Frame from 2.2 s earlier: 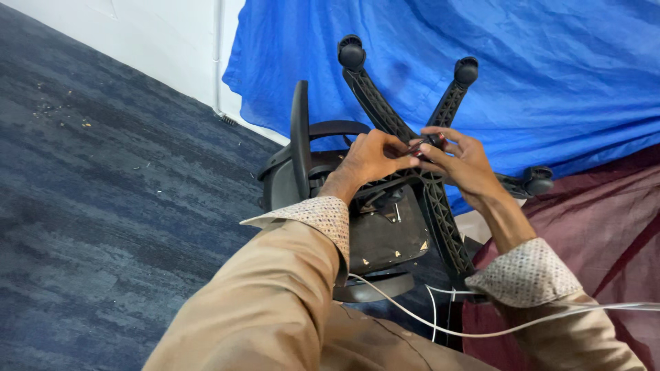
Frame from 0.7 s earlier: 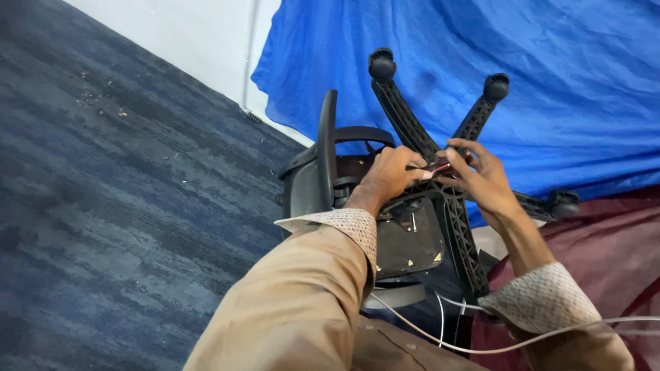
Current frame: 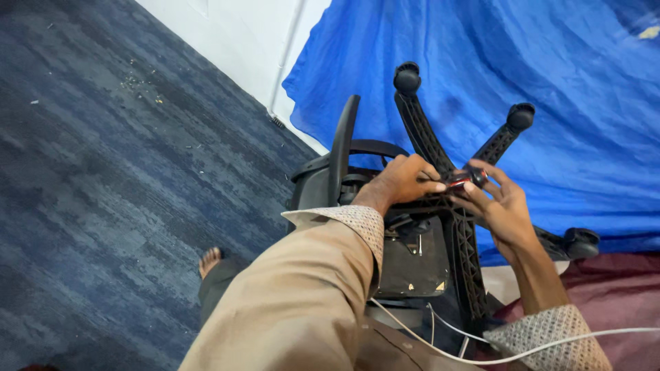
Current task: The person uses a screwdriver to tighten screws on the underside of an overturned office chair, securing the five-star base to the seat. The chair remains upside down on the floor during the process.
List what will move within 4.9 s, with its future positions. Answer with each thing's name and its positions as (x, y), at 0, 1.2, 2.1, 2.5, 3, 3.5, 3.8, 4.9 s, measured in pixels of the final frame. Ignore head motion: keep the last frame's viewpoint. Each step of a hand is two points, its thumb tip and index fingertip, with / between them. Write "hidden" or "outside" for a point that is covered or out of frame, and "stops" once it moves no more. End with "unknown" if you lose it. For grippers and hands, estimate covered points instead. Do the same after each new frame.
red and black screwdriver: (457, 180) (454, 183) (457, 186) (455, 185) (451, 181) (453, 182) (454, 178) (443, 182)
left hand: (445, 190)/(440, 179) (446, 201)/(437, 181) (441, 194)/(439, 180) (441, 198)/(435, 181) (443, 197)/(437, 175) (444, 197)/(436, 177) (447, 187)/(442, 175) (384, 212)/(385, 196)
right hand: (469, 184)/(470, 165) (465, 182)/(470, 169) (475, 173)/(474, 164) (460, 166)/(463, 178) (456, 168)/(470, 181) (462, 168)/(475, 176) (467, 178)/(469, 164) (465, 185)/(464, 159)

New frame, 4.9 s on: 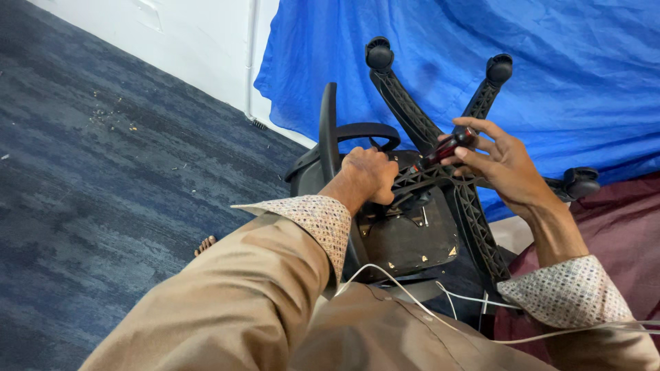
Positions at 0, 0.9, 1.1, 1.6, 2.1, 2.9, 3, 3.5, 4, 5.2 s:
left hand: (386, 194)/(384, 178) (436, 173)/(426, 147) (435, 165)/(432, 147) (437, 163)/(426, 144) (435, 163)/(427, 148) (433, 174)/(421, 152) (435, 167)/(425, 150) stops
right hand: (461, 153)/(456, 126) (449, 134)/(466, 139) (460, 139)/(458, 123) (454, 138)/(453, 122) (455, 132)/(454, 121) (441, 136)/(451, 138) (439, 134)/(445, 138) (443, 130)/(457, 136) (444, 133)/(446, 138) (453, 143)/(451, 126)

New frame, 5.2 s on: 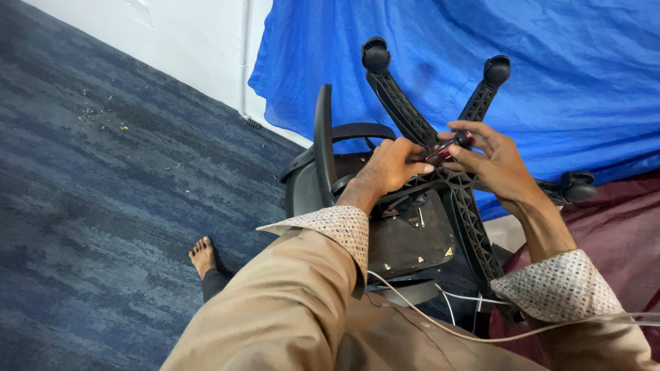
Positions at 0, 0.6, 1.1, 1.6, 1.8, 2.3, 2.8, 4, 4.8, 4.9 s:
red and black screwdriver: (440, 154) (439, 154) (440, 153) (438, 154) (439, 158) (438, 156) (437, 156) (463, 150) (440, 159) (441, 156)
left hand: (432, 169)/(421, 151) (433, 172)/(423, 152) (436, 170)/(423, 157) (435, 172)/(423, 155) (432, 176)/(421, 153) (428, 176)/(418, 151) (429, 176)/(419, 151) (408, 154)/(408, 144) (405, 177)/(398, 157) (422, 166)/(424, 150)
right hand: (453, 148)/(450, 130) (452, 150)/(453, 134) (453, 148)/(453, 131) (451, 146)/(451, 129) (441, 140)/(453, 142) (444, 137)/(448, 143) (441, 139)/(447, 144) (492, 132)/(497, 115) (451, 141)/(461, 123) (454, 139)/(459, 122)

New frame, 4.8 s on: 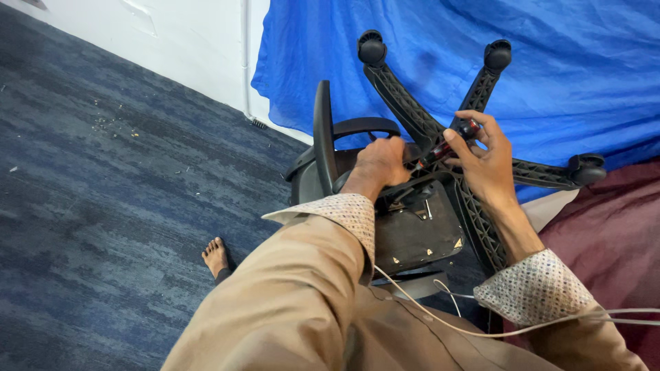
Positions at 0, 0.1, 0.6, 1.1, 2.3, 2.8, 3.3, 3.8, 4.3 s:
left hand: (406, 172)/(398, 151) (422, 159)/(423, 143) (435, 167)/(423, 148) stops
right hand: (450, 133)/(459, 114) (453, 131)/(457, 114) (435, 125)/(442, 124) (437, 124)/(451, 125) (456, 131)/(452, 112) (454, 134)/(454, 111) (455, 133)/(452, 114) (458, 138)/(456, 118) (461, 135)/(456, 116)

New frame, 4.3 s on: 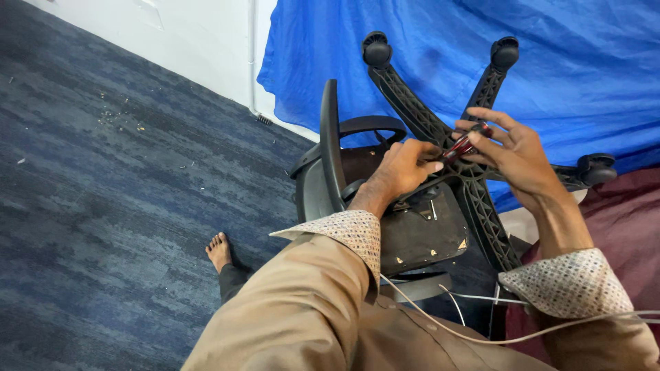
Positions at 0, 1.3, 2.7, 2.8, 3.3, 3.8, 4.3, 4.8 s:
left hand: (444, 165)/(439, 147) (449, 175)/(441, 155) (446, 177)/(435, 154) (445, 176)/(438, 154) (446, 173)/(436, 148) (445, 181)/(436, 157) stops
right hand: (474, 137)/(469, 116) (456, 136)/(460, 134) (462, 138)/(468, 124) (457, 135)/(466, 129) (459, 138)/(469, 131) (460, 136)/(468, 127) (462, 141)/(470, 131) (462, 142)/(469, 129)

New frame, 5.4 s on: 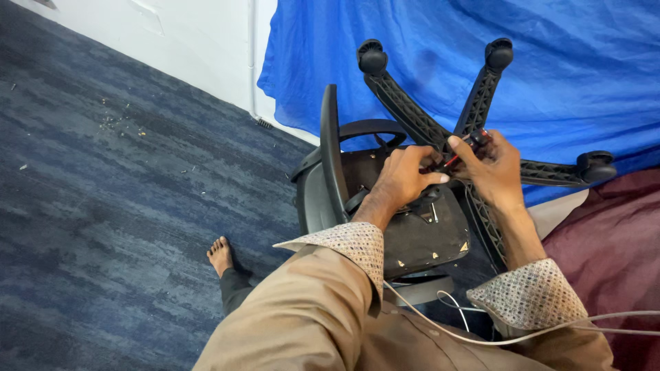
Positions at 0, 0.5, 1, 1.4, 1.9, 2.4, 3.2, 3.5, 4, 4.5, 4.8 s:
right hand: (455, 140)/(462, 140) (454, 141)/(467, 135) (454, 138)/(462, 136) (456, 146)/(463, 135) (454, 146)/(463, 138) (454, 144)/(465, 136) (470, 149)/(469, 123) (449, 149)/(461, 139) (452, 139)/(458, 133) (450, 141)/(470, 129) (467, 146)/(468, 125)

